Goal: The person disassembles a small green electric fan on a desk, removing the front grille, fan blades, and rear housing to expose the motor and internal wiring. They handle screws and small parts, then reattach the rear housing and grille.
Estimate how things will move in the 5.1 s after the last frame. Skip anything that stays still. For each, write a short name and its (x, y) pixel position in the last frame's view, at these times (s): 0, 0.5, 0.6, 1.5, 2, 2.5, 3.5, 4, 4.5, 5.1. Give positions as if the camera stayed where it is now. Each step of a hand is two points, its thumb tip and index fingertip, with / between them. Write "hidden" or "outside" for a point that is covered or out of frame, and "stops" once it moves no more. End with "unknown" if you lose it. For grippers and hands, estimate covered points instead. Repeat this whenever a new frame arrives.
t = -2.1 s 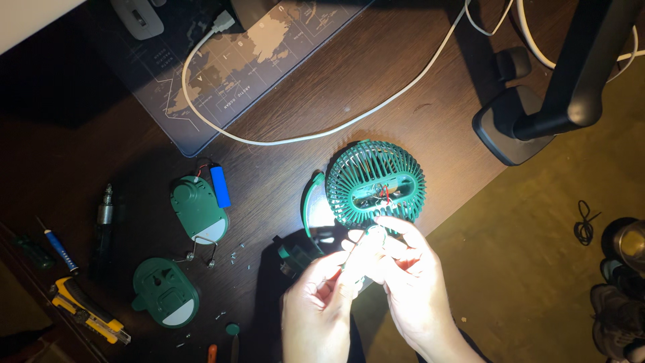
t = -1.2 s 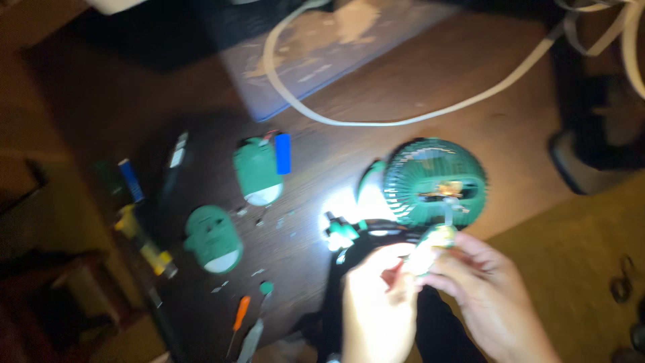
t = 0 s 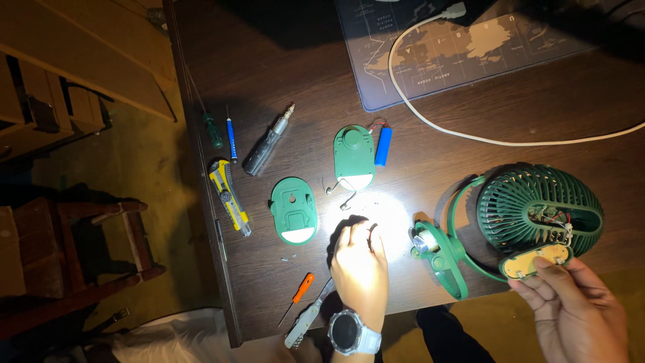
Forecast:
oval green cover with yellow circuit board: (536, 261) (539, 254) (539, 251) (536, 253) (494, 267) (503, 270) stops
left hand: (376, 230)/(369, 225) (382, 238)/(379, 238) (375, 234)/(373, 236) (316, 252)/(316, 248) (404, 266)/(395, 260) (480, 275)/(476, 269) (478, 280)/(473, 275) (475, 277)/(470, 271) (480, 276)/(480, 267) (472, 281)/(469, 266)
right hand: (548, 261)/(542, 254) (549, 256)/(545, 256) (550, 253)/(547, 255) (546, 255)/(545, 255) (505, 275)/(503, 262) (504, 284)/(505, 264) (499, 282)/(499, 262) (493, 282)/(497, 260) (498, 279)/(496, 261) (501, 282)/(499, 264)

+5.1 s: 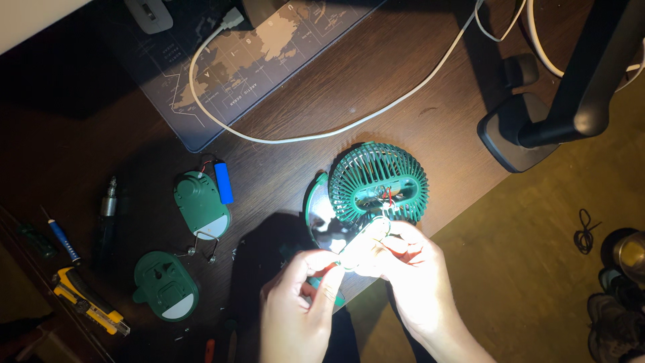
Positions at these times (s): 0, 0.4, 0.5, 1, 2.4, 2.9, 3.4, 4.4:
left hand: (337, 270)/(332, 255) (339, 266)/(335, 251) (341, 266)/(335, 250) (344, 267)/(332, 251) (341, 266)/(330, 252) (342, 269)/(336, 249) (267, 183)/(257, 188) (277, 199)/(270, 191)
right hand: (373, 253)/(368, 235) (371, 254)/(367, 238) (370, 253)/(367, 238) (364, 256)/(365, 233) (367, 257)/(364, 232) (375, 250)/(373, 228) (389, 248)/(375, 237) (384, 247)/(372, 235)

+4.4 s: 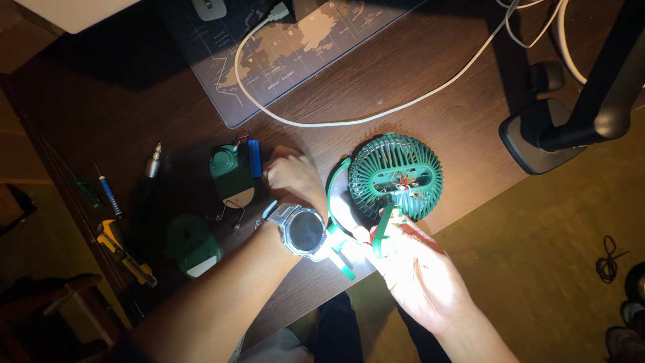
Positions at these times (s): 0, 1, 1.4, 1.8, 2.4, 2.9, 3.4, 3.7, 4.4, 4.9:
oval green cover with yellow circuit board: (385, 229) (377, 228) (393, 218) (394, 227) (373, 234) (378, 233) (371, 229) (366, 226) (350, 218) (350, 218)
left hand: (300, 186)/(294, 178) (314, 176)/(288, 153) (304, 171)/(296, 179) (301, 200)/(293, 194) (301, 265)/(302, 255) (313, 220)/(310, 206) (372, 203)/(359, 188) (362, 211)/(349, 196) (341, 220)/(319, 211) (351, 197)/(339, 183)
right hand: (400, 233)/(388, 221) (386, 229)/(375, 203) (398, 220)/(386, 196) (399, 226)/(391, 215) (380, 238)/(384, 222) (385, 238)/(411, 227) (290, 332)/(276, 294) (269, 334)/(244, 304) (266, 332)/(239, 287) (267, 313)/(259, 265)

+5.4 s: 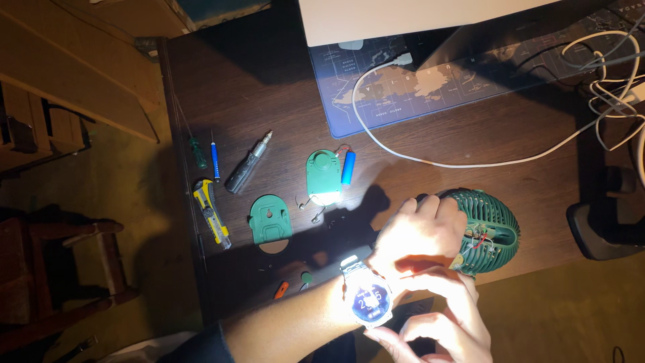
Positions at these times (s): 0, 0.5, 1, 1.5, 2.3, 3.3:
left hand: (454, 247)/(446, 231) (454, 249)/(447, 238) (446, 228)/(447, 215) (459, 225)/(459, 216) (464, 234)/(458, 224) (465, 242)/(456, 223)
right hand: (364, 333)/(405, 332) (371, 333)/(399, 283) (386, 320)/(450, 304) (392, 321)/(451, 304) (386, 319)/(400, 276) (386, 313)/(410, 274)

